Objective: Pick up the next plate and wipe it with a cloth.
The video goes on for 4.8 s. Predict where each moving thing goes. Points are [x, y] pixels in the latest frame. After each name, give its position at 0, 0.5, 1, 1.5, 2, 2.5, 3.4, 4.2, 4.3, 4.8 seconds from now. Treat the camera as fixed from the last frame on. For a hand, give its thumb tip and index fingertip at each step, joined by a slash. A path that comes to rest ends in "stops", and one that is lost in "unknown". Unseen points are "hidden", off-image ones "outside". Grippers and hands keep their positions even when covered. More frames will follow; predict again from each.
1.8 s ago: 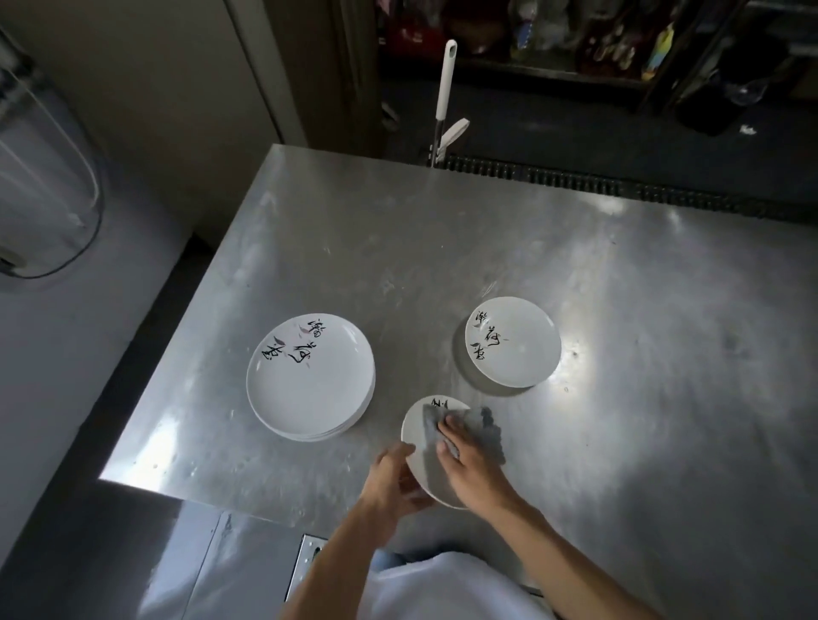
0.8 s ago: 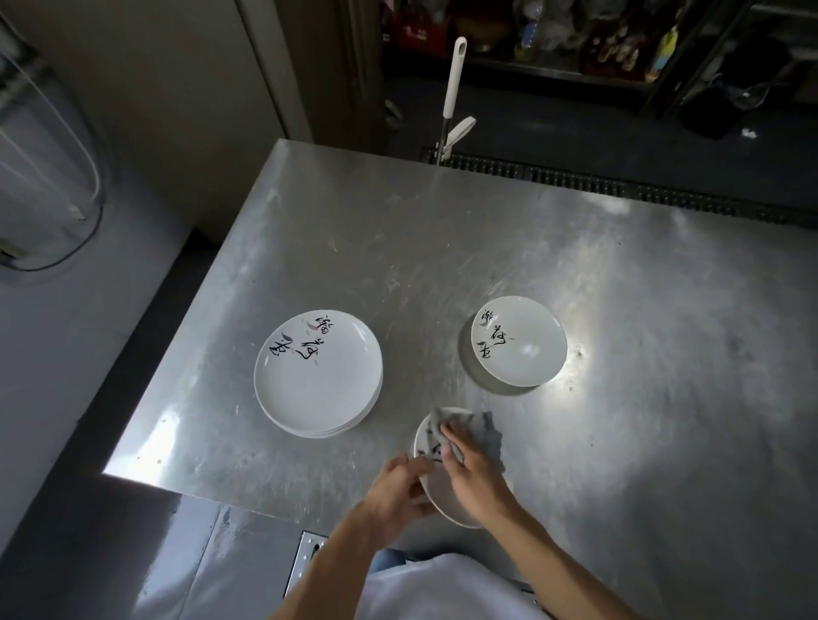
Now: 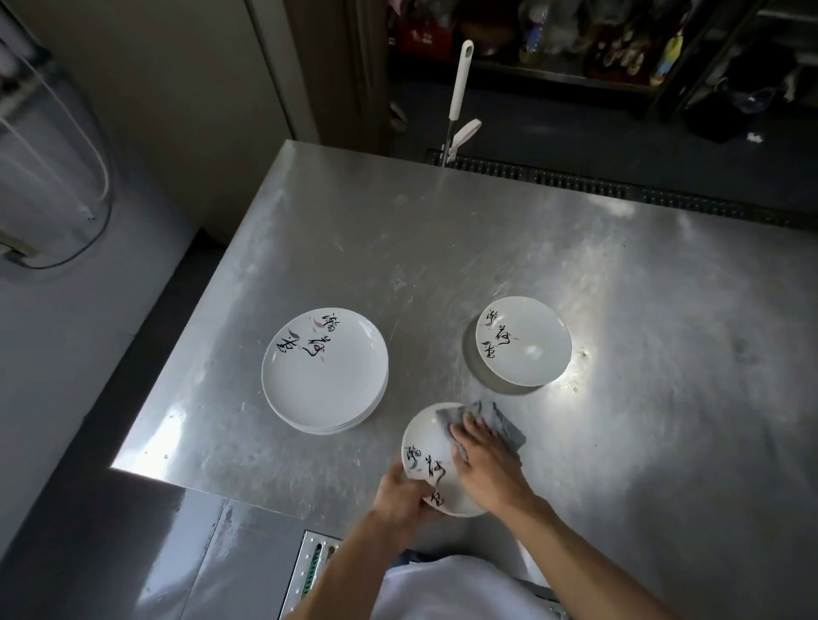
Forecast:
white plate with black calligraphy: [452, 459] [462, 471] [456, 466] [466, 470] [444, 453] [447, 433] [453, 466] [454, 471] [458, 477] [462, 501]
gray cloth: [482, 426] [474, 432] [485, 433] [460, 436] [462, 450] [458, 437] [459, 460] [484, 437] [467, 429] [456, 435]
left hand: [433, 500]/[434, 463] [433, 491]/[442, 463] [427, 495]/[427, 463] [438, 488]/[448, 459] [420, 472]/[410, 430] [435, 430]/[433, 437] [424, 461]/[434, 457] [429, 458]/[426, 449] [435, 460]/[434, 450] [435, 472]/[439, 463]
right hand: [454, 443]/[452, 420] [444, 450]/[437, 432] [457, 449]/[455, 425] [445, 458]/[435, 443] [447, 468]/[446, 469] [475, 441]/[456, 430] [446, 489]/[431, 464] [471, 442]/[472, 423] [453, 434]/[447, 412] [438, 453]/[430, 429]

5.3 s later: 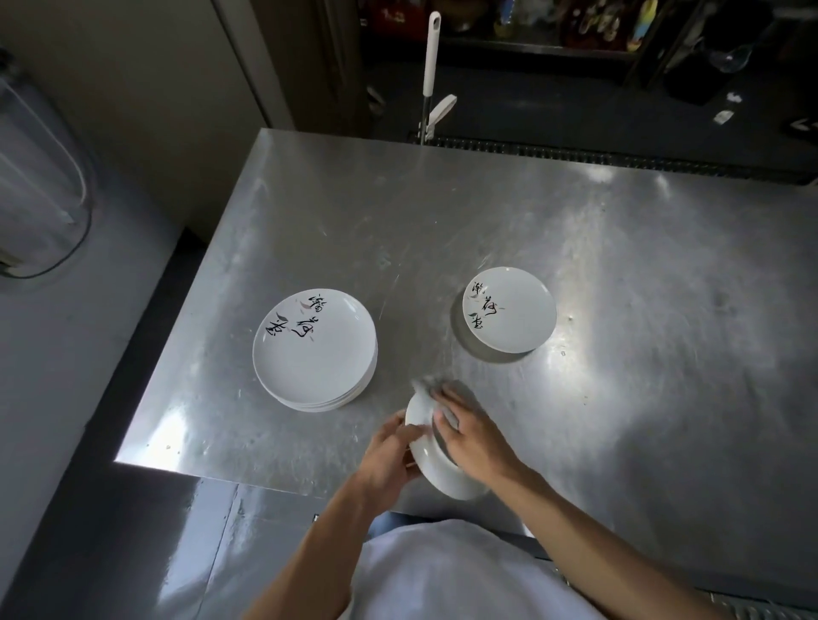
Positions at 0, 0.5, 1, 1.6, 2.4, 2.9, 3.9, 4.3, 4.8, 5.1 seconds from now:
white plate with black calligraphy: [449, 444] [457, 448] [448, 434] [456, 455] [452, 458] [451, 457] [417, 419] [432, 411] [482, 394] [499, 368]
gray cloth: [442, 394] [424, 407] [451, 391] [428, 403] [430, 405] [449, 400] [463, 409] [462, 413] [554, 389] [563, 403]
left hand: [428, 431]/[434, 421] [434, 446]/[437, 433] [426, 427]/[437, 426] [443, 452]/[449, 436] [436, 455]/[439, 433] [435, 463]/[435, 431] [408, 436]/[407, 407] [418, 391]/[432, 400] [430, 395]/[431, 376] [454, 389]/[450, 375]
right hand: [436, 411]/[426, 386] [422, 421]/[413, 407] [448, 394]/[441, 385] [430, 417]/[417, 404] [428, 423]/[415, 403] [446, 406]/[437, 392] [453, 428]/[452, 400] [469, 414]/[454, 390] [522, 370]/[526, 368] [537, 366]/[538, 354]

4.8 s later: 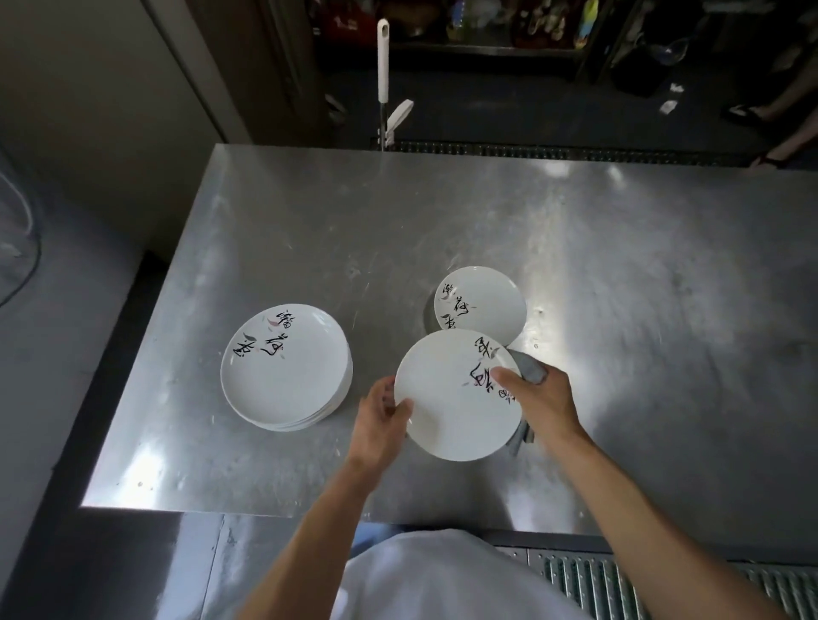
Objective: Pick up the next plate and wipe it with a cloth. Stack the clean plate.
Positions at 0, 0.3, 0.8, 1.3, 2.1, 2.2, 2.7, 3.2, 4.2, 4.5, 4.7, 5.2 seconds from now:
white plate with black calligraphy: [459, 395] [473, 367] [473, 318] [482, 306] stops
white plate with black calligraphy: [285, 364] [285, 364] [285, 364] [285, 364] [285, 364] [285, 364] [289, 367] [340, 353] [453, 424] [447, 416] [445, 414] [437, 420]
gray cloth: [527, 384] [536, 396] [510, 373] [512, 370] [385, 340] [373, 341] [360, 351] [414, 352] [471, 393] [452, 423] [472, 400] [469, 415]
left hand: [407, 401]/[407, 382] [431, 393]/[426, 379] [457, 347]/[447, 344] [461, 341]/[464, 340] [255, 351]/[246, 331] [223, 381]/[212, 360] [230, 396]/[228, 377] [277, 377]/[273, 358] [422, 444]/[425, 410] [407, 432]/[414, 396] [413, 425]/[418, 397] [407, 439]/[408, 395]
right hand: [495, 368]/[499, 366] [508, 362]/[509, 350] [502, 341]/[504, 350] [513, 342]/[516, 357] [385, 325]/[389, 341] [368, 324]/[370, 333] [351, 331]/[351, 345] [411, 330]/[409, 341] [467, 409]/[458, 401] [455, 440]/[443, 448] [456, 414]/[448, 402] [451, 433]/[446, 427]

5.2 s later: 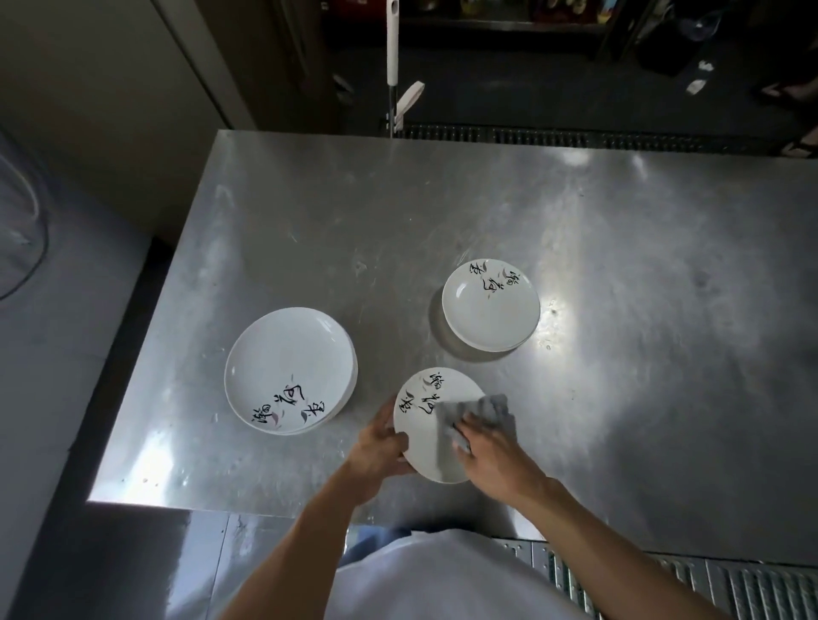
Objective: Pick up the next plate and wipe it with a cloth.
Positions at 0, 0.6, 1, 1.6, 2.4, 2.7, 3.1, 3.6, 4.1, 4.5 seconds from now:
white plate with black calligraphy: [444, 424] [452, 450] [434, 428] [443, 446] [446, 447] [448, 456] [436, 437] [434, 436] [441, 438] [428, 420]
gray cloth: [477, 421] [453, 411] [463, 407] [428, 408] [420, 414] [415, 415] [430, 410] [447, 393] [457, 400] [452, 414]
left hand: [412, 445]/[414, 398] [418, 440]/[433, 427] [408, 444]/[406, 431] [421, 454]/[432, 437] [416, 457]/[420, 427] [417, 459]/[422, 434] [411, 442]/[407, 435] [402, 461]/[406, 427] [411, 452]/[416, 423] [401, 443]/[407, 413]
right hand: [458, 438]/[453, 432] [429, 428]/[426, 403] [439, 416]/[440, 388] [418, 426]/[403, 412] [415, 433]/[402, 415] [416, 435]/[397, 418] [421, 430]/[414, 406] [436, 417]/[431, 398] [437, 417]/[437, 404] [442, 433]/[434, 420]

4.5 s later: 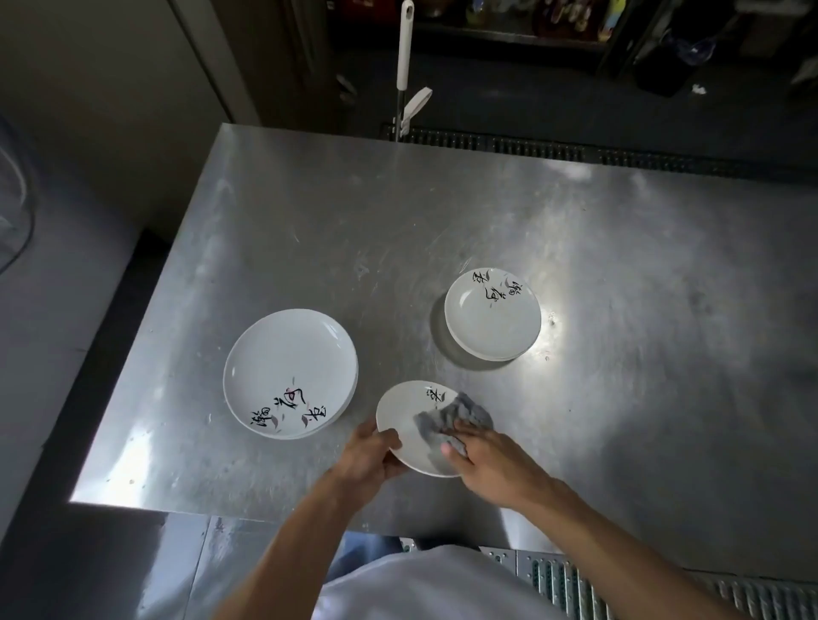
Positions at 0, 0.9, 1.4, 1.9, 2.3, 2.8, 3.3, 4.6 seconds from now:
white plate with black calligraphy: [428, 428] [452, 425] [449, 449] [438, 440] [438, 442] [441, 464] [448, 452] [438, 463]
gray cloth: [454, 423] [486, 371] [453, 426] [455, 416] [463, 428] [419, 422] [408, 426] [414, 430]
left hand: [401, 451]/[407, 420] [414, 445]/[421, 430] [425, 457]/[429, 441] [411, 449]/[413, 433] [414, 451]/[412, 431] [416, 458]/[415, 440] [424, 464]/[425, 446] [424, 469]/[425, 450]
right hand: [444, 442]/[435, 428] [479, 382]/[483, 382] [440, 455]/[437, 421] [439, 434]/[444, 402] [460, 445]/[456, 414] [420, 445]/[400, 416] [413, 447]/[393, 425] [416, 462]/[397, 433]

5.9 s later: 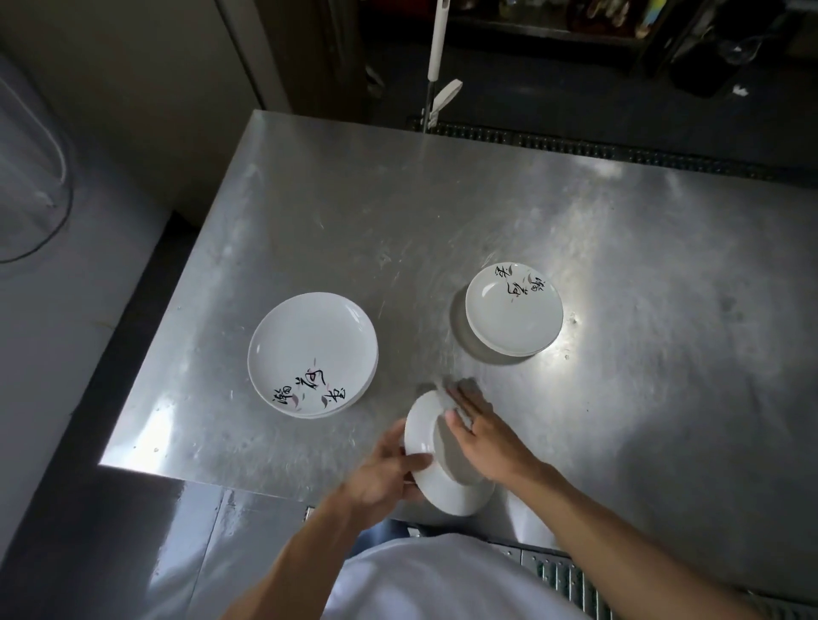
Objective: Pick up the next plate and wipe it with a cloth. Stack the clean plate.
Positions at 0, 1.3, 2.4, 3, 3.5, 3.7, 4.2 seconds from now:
white plate with black calligraphy: [450, 451] [445, 425] [443, 406] [486, 364] [512, 319] [520, 310] [523, 304]
gray cloth: [460, 399] [459, 407] [472, 426] [555, 376] [536, 389] [538, 381] [537, 382]
left hand: [432, 461]/[432, 424] [433, 428]/[430, 415] [438, 394]/[449, 401] [428, 382]/[419, 336] [466, 324]/[462, 308] [479, 313]/[476, 298] [482, 323]/[481, 294]
right hand: [449, 407]/[448, 378] [465, 415]/[456, 389] [474, 421]/[464, 390] [528, 352]/[528, 337] [538, 362]/[545, 369] [541, 353]/[549, 358] [547, 358]/[549, 363]

